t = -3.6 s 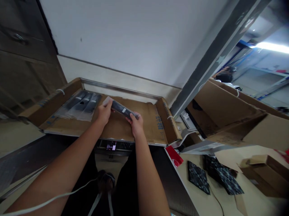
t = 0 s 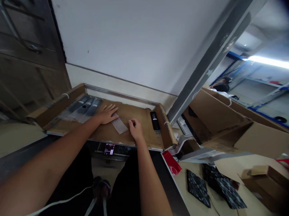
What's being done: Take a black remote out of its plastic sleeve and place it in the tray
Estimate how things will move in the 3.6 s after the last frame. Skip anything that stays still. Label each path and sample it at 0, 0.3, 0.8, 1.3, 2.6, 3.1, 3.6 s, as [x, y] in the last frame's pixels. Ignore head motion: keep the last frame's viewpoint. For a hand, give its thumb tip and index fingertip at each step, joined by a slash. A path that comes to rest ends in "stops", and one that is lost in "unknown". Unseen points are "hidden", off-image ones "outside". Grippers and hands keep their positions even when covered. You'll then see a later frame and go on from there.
left hand: [118, 115]/[117, 107] [122, 125]/[119, 116] [102, 179]/[106, 177] unknown
right hand: [130, 121]/[129, 121] [131, 119]/[129, 121] [133, 125]/[131, 125] [135, 139]/[136, 134] [133, 146]/[138, 139] stops

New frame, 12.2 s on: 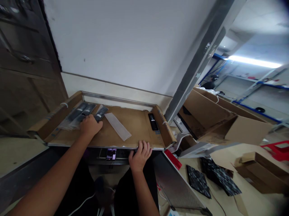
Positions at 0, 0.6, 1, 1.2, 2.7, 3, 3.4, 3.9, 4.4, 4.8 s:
black remote: [99, 115] [102, 116] [108, 118] [115, 121] [107, 134] [111, 153] [96, 152] [98, 162] [102, 175] [126, 163]
translucent plastic sleeve: [99, 116] [102, 118] [109, 120] [115, 124] [104, 138] [109, 155] [95, 157] [95, 165] [95, 161] [76, 120]
left hand: [100, 121]/[93, 118] [99, 121]/[94, 118] [102, 121]/[99, 118] [108, 123]/[107, 118] [119, 139]/[112, 139] [119, 155]/[117, 154] [97, 139]/[97, 138] [89, 138]/[97, 141] [94, 129]/[103, 131] [50, 93]/[65, 93]
right hand: [135, 151]/[140, 141] [150, 148]/[149, 144] [142, 140]/[143, 135] [142, 139]/[143, 134] [128, 155]/[125, 152] [108, 182]/[108, 165] [107, 173]/[109, 173] [103, 182]/[103, 174] [98, 198]/[97, 178] [122, 171]/[123, 165]

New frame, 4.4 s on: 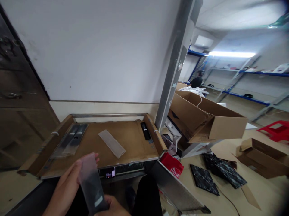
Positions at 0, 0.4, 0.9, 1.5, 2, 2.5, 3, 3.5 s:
black remote: [98, 200] [121, 181] [140, 173] [144, 161] [137, 138] [138, 135] [141, 132] [141, 132]
translucent plastic sleeve: [92, 184] [69, 145] [109, 139] [108, 139] [111, 142] stops
left hand: [82, 158]/[93, 155] [37, 131]/[52, 127] [100, 126]/[97, 121] [120, 143]/[115, 134] [110, 135]/[104, 128] [107, 136]/[105, 130] stops
right hand: outside/[93, 204] [116, 192]/[119, 183] [135, 179]/[136, 178] [137, 163]/[139, 165] [137, 142]/[140, 138] [138, 143]/[138, 141] [129, 136]/[131, 130] [132, 138]/[131, 137]

